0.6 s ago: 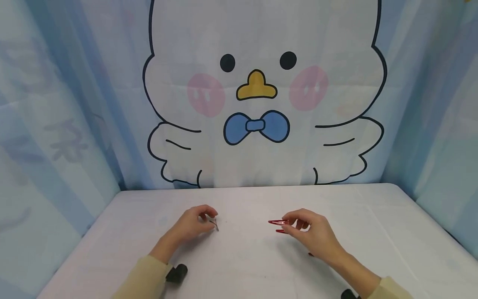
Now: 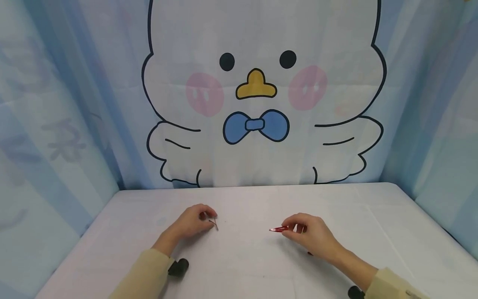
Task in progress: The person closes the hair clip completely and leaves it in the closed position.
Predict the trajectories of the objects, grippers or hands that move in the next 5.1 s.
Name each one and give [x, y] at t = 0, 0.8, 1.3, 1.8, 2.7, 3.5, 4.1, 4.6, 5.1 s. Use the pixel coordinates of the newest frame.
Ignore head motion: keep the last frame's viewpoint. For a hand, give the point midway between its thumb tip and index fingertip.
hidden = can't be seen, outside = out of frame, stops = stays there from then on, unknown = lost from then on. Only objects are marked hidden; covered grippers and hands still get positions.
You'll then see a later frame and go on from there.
red snap hair clip: [280, 229] [285, 235] [286, 239] [286, 240] [284, 241] [284, 241] hidden hidden hidden
red snap hair clip: [213, 222] [215, 223] [215, 220] [223, 218] [234, 218] [246, 221] [249, 225] stops
left hand: [216, 221] [213, 223] [213, 221] [220, 220] [233, 217] [242, 222] [246, 225] [247, 224] [244, 220]
right hand: [283, 229] [289, 234] [290, 238] [289, 238] [278, 219] [262, 221] [257, 223] [259, 226] [257, 228]

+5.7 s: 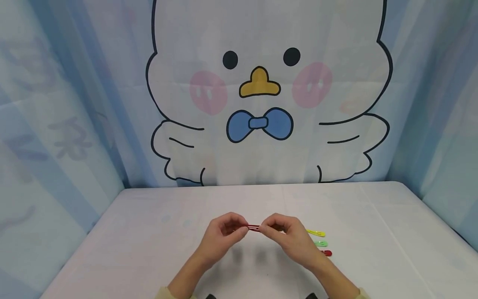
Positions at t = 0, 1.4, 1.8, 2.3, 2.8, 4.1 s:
red snap hair clip: [254, 228] [254, 228] [254, 229] [254, 230] [254, 230] [288, 243]
left hand: [249, 224] [251, 227] [249, 228] [249, 228] [250, 229] [230, 227]
right hand: [261, 228] [260, 230] [258, 228] [257, 231] [259, 231] [292, 244]

